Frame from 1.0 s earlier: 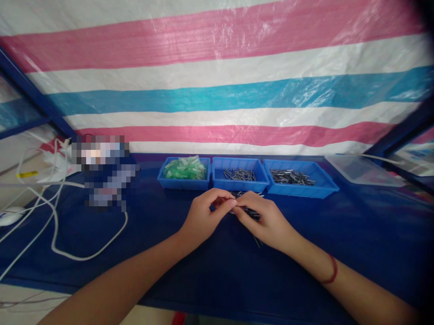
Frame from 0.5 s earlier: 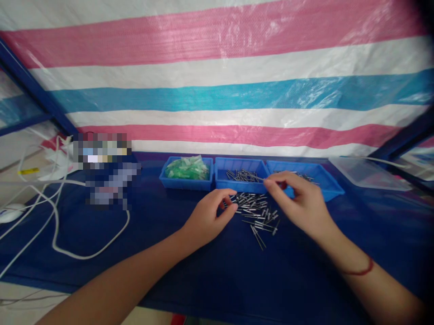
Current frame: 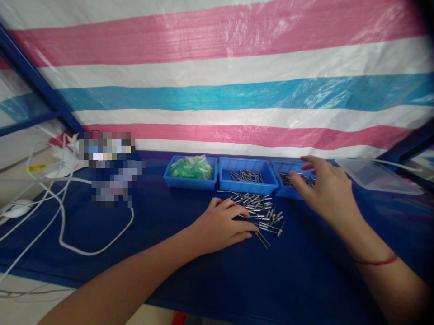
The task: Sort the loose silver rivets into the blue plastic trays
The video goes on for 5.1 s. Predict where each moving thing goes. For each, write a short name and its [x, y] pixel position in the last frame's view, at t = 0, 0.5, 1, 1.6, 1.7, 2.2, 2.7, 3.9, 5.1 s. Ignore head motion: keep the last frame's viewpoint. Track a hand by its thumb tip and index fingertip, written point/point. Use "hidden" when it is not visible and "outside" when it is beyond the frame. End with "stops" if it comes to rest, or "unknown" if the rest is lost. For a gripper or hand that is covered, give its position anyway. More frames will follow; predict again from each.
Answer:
left hand: [252, 238]/[257, 232] [248, 220]/[246, 221] [242, 205]/[243, 205] [245, 208]/[246, 204] [246, 210]/[248, 205] [243, 205]/[244, 202] [257, 243]/[261, 228] [239, 201]/[241, 204] [245, 206]/[244, 204]
right hand: [291, 174]/[299, 158] [263, 197]/[259, 194] [253, 208]/[247, 213] [254, 202]/[253, 203] [252, 204]/[250, 204] [252, 205]/[249, 205] [299, 174]/[305, 167] [255, 202]/[252, 198] [253, 207]/[247, 207]

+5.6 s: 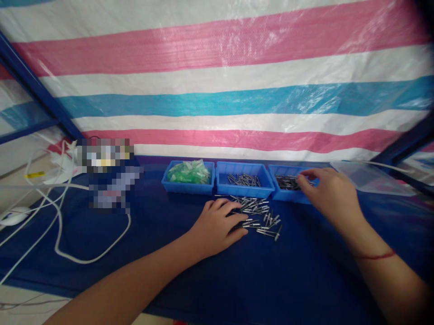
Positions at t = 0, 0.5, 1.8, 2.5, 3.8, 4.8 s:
left hand: [248, 233]/[250, 220] [241, 221]/[240, 221] [239, 209]/[241, 207] [236, 205]/[239, 204] [238, 211]/[240, 213] [243, 212]/[243, 206]
right hand: [300, 175]/[301, 175] [270, 189]/[268, 192] [241, 214]/[236, 215] [247, 209]/[245, 206] [251, 210]/[247, 210] [247, 212]/[243, 219]

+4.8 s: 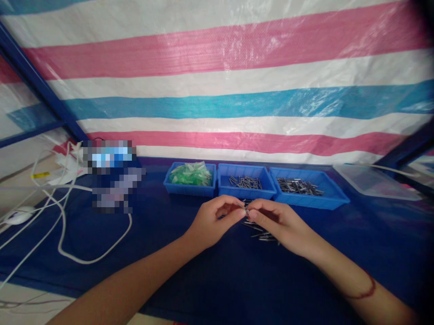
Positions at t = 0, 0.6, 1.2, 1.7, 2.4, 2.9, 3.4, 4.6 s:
silver rivet: [246, 211] [244, 208] [283, 181] hidden hidden hidden hidden hidden
left hand: [245, 214]/[245, 208] [241, 210]/[243, 208] [243, 218]/[248, 216] [247, 235]/[249, 229] [237, 211]/[237, 214] [240, 208]/[241, 209] [240, 208]/[240, 212] [246, 226]/[250, 224]
right hand: [249, 214]/[245, 221] [247, 213]/[245, 217] [289, 181]/[288, 183] [299, 182]/[304, 186] [248, 216]/[244, 217] [246, 214]/[243, 210] [243, 218]/[236, 220] [320, 170]/[325, 171]

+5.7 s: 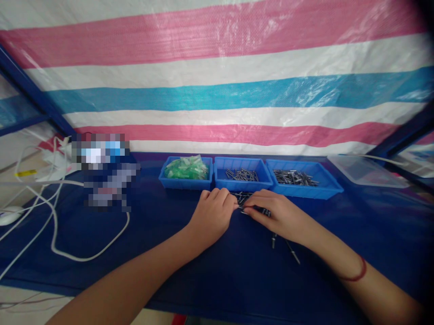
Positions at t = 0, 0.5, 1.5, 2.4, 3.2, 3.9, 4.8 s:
left hand: [237, 206]/[233, 208] [237, 199]/[238, 200] [263, 243]/[269, 224] [247, 222]/[250, 218] [236, 207]/[236, 204] [240, 202]/[237, 203] [238, 203]/[237, 200]
right hand: [247, 211]/[244, 214] [241, 205]/[234, 204] [309, 162]/[308, 166] [264, 188]/[261, 189] [250, 199]/[249, 205] [245, 200]/[242, 199] [250, 201]/[246, 203]

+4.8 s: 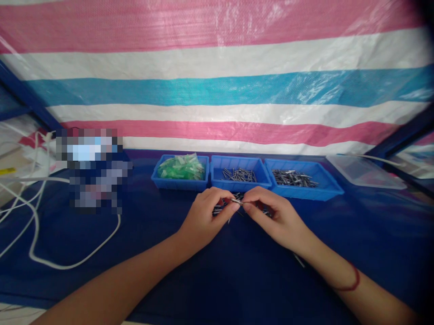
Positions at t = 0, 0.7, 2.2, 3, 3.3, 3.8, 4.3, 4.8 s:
silver rivet: [238, 201] [283, 175] hidden hidden hidden hidden hidden hidden
silver rivet: hidden hidden [244, 192] [274, 176] hidden hidden hidden hidden
left hand: [235, 206]/[234, 203] [235, 222]/[226, 215] [235, 207]/[233, 199] [226, 210]/[227, 210] [224, 208]/[224, 206] [226, 199]/[233, 195] [226, 194]/[232, 190] [238, 207]/[241, 208]
right hand: [247, 204]/[244, 206] [289, 173]/[291, 174] [255, 197]/[254, 199] [278, 178]/[276, 178] [267, 188]/[264, 188] [249, 204]/[244, 197] [238, 203]/[235, 203] [242, 203]/[243, 206]

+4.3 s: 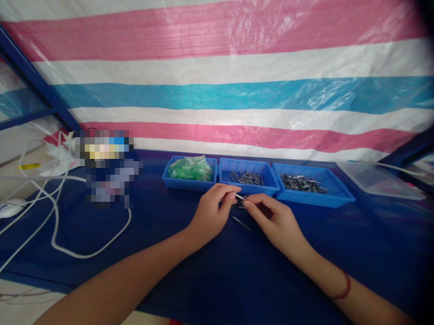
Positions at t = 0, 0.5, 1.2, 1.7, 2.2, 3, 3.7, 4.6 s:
silver rivet: [241, 198] [247, 202] [246, 204] [293, 171] hidden hidden hidden hidden
silver rivet: hidden hidden hidden hidden [246, 202] [248, 204] [303, 164] hidden
left hand: [234, 195]/[241, 192] [247, 208]/[250, 209] [244, 204]/[242, 205] [246, 224]/[246, 218] [245, 208]/[245, 209] [250, 211]/[251, 210] [247, 215]/[253, 213] [232, 209]/[229, 207]
right hand: [247, 205]/[243, 205] [250, 204]/[251, 207] [250, 208]/[247, 212] [300, 174]/[298, 177] [249, 206]/[246, 199] [253, 204]/[250, 203] [311, 169]/[309, 175] [260, 200]/[260, 204]

